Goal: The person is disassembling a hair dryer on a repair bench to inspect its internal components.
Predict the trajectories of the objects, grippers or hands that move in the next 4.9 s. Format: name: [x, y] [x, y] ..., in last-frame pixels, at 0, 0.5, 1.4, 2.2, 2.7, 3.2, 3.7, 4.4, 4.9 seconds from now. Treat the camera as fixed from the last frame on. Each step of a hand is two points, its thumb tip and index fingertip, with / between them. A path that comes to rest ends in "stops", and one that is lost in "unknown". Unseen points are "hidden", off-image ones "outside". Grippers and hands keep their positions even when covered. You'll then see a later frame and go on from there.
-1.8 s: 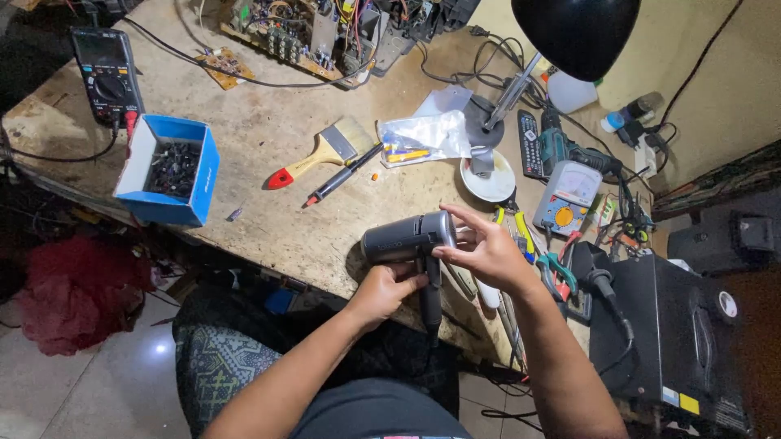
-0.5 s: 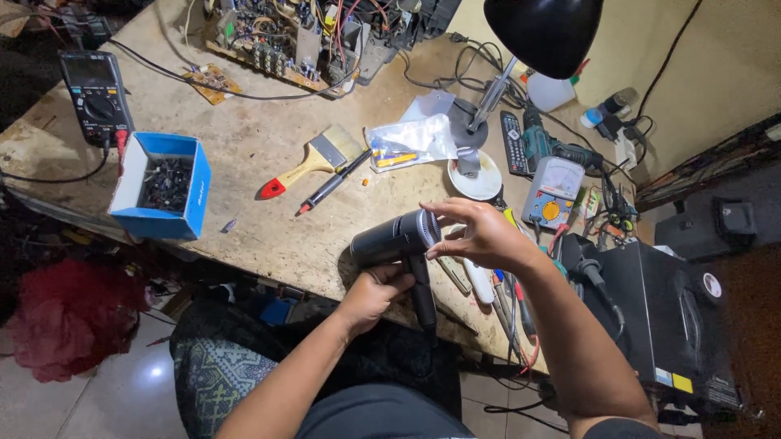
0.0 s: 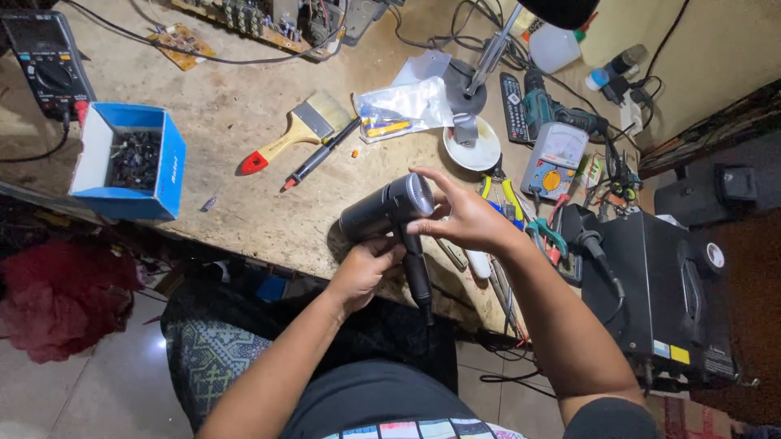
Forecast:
gray hair dryer body: [381, 212] [390, 208] [358, 212] [355, 212] [355, 211] [356, 212] [354, 210] stops
hair dryer rear cover with silver cap: [414, 199] [427, 196] [396, 204] [392, 200] [392, 199] [393, 201] [392, 199] [383, 195] [380, 190]
left hand: [409, 245]/[412, 240] [413, 229]/[421, 237] [375, 237]/[372, 236] [383, 231]/[373, 225] [380, 233]/[372, 227] [379, 234]/[371, 227] [378, 232]/[366, 228] [363, 230]/[367, 227] [371, 226]/[370, 220]
right hand: [410, 231]/[416, 170] [414, 219]/[430, 178] [381, 235]/[401, 181] [382, 231]/[392, 178] [384, 231]/[393, 180] [382, 233]/[391, 178] [381, 234]/[391, 180] [376, 229]/[394, 175] [379, 230]/[388, 216]

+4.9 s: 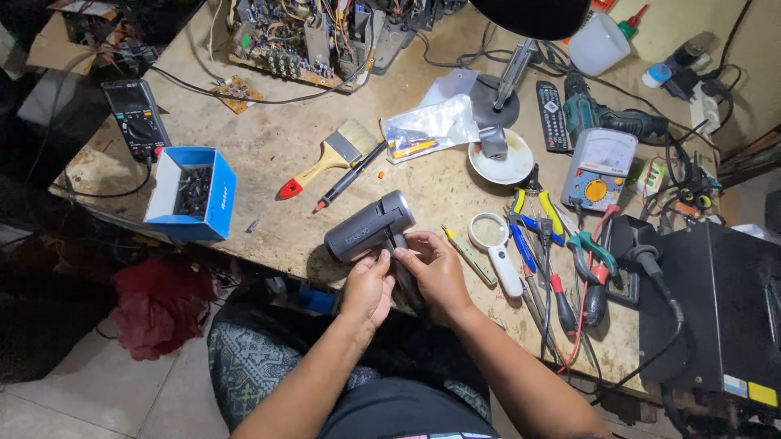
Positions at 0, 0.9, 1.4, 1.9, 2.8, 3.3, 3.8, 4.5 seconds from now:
gray hair dryer body: [370, 229] [373, 211] [379, 212] [388, 209] [377, 231] [375, 233] [375, 233] [372, 239]
hair dryer rear cover with silver cap: [398, 211] [398, 189] [404, 193] [407, 189] [388, 210] [387, 211] [392, 210] [393, 212]
left hand: [391, 245]/[392, 239] [391, 232]/[389, 223] [393, 243]/[391, 232] [392, 243]/[407, 180] [379, 265]/[362, 192] [380, 262]/[367, 195] [380, 264]/[375, 193] [403, 231]/[396, 190]
right hand: [395, 249]/[405, 236] [401, 270]/[421, 216] [411, 267]/[423, 228] [410, 267]/[422, 229] [421, 278]/[426, 245] [414, 281]/[419, 252] stops

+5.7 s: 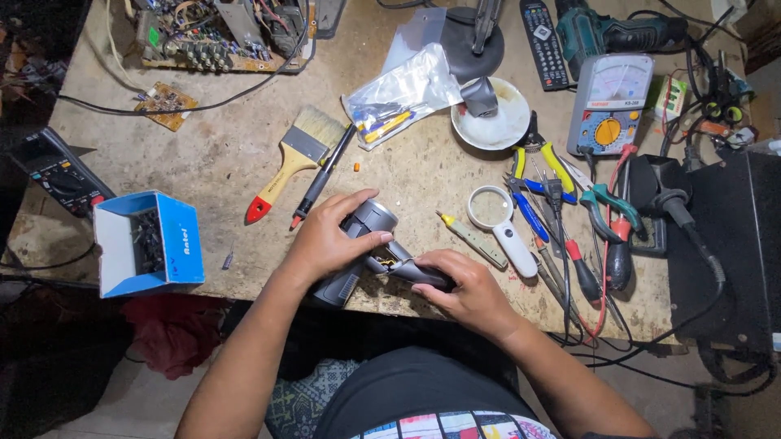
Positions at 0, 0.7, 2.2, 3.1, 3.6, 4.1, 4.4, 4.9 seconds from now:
left hand: [388, 240]/[377, 190] [392, 239]/[377, 190] [380, 230]/[372, 187] [381, 231]/[368, 173] [381, 234]/[364, 177] [382, 274]/[333, 200] [379, 276]/[346, 215] [374, 262]/[345, 210]
right hand: [417, 286]/[415, 262] [417, 285]/[419, 260] [407, 277]/[413, 241] [406, 277]/[411, 242] [410, 278]/[410, 248] [414, 283]/[415, 253] stops

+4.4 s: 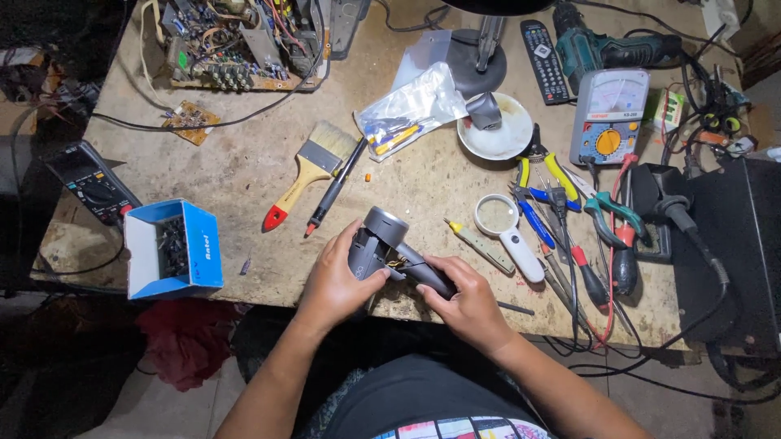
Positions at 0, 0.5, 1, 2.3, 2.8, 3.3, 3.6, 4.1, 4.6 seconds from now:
hair dryer rear cover with silver cap: [386, 228] [394, 214] [394, 209] [390, 215] [394, 217] [406, 209] [401, 197] [401, 203] [402, 206]
left hand: [388, 278]/[356, 221] [383, 265]/[356, 216] [397, 232]/[357, 177] [400, 239]/[401, 205] [408, 239]/[407, 199] [418, 225]/[405, 191] [420, 208]/[394, 181] [414, 212]/[394, 171] [411, 272]/[409, 260]
right hand: [422, 287]/[424, 258] [417, 284]/[426, 254] [413, 278]/[425, 248] [418, 281]/[428, 251] [415, 286]/[427, 252] [412, 291]/[436, 237] [410, 293]/[424, 253] [411, 289]/[414, 258] [414, 294]/[424, 267]

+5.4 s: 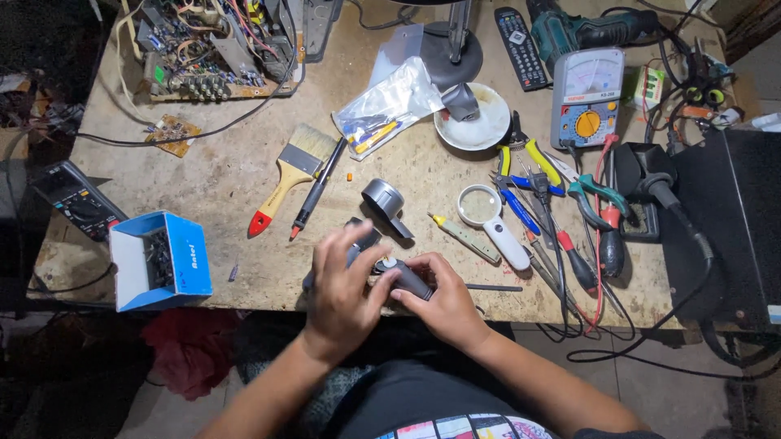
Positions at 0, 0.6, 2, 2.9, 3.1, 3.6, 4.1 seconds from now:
hair dryer rear cover with silver cap: [384, 202] [384, 202] [398, 208] [428, 215] [417, 211] [423, 198] [427, 203]
left hand: [397, 269]/[387, 246] [385, 284]/[390, 271] [381, 272]/[391, 274] [370, 269]/[388, 274] [369, 269]/[388, 275] [360, 267]/[388, 278] [352, 261]/[382, 251]
right hand: [395, 295]/[407, 264] [409, 261]/[406, 240] [381, 207]/[384, 179] [443, 200]/[414, 176] [417, 203]/[412, 172] [421, 183]/[429, 165] [432, 186]/[436, 174]

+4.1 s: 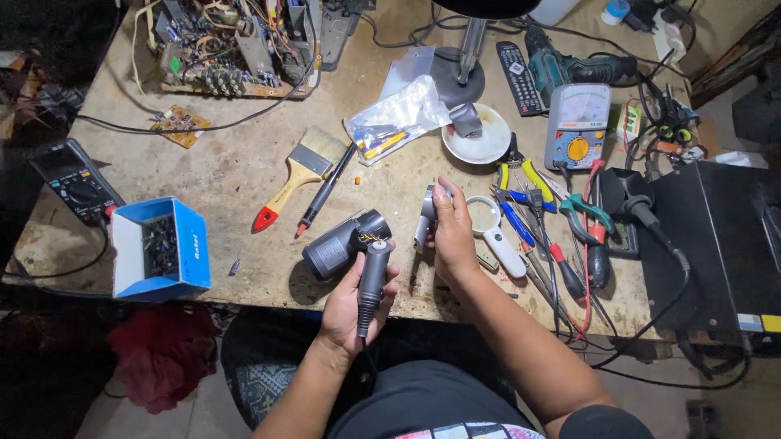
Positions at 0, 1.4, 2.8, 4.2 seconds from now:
hair dryer rear cover with silver cap: [431, 207] [387, 211] [399, 217] [401, 217]
left hand: [361, 255]/[391, 248] [369, 258]/[387, 267] [392, 268]/[395, 259] [407, 276]/[404, 268]
right hand: [442, 188]/[443, 179] [392, 217]/[383, 180] [410, 221]/[414, 186] [397, 203]/[406, 189]

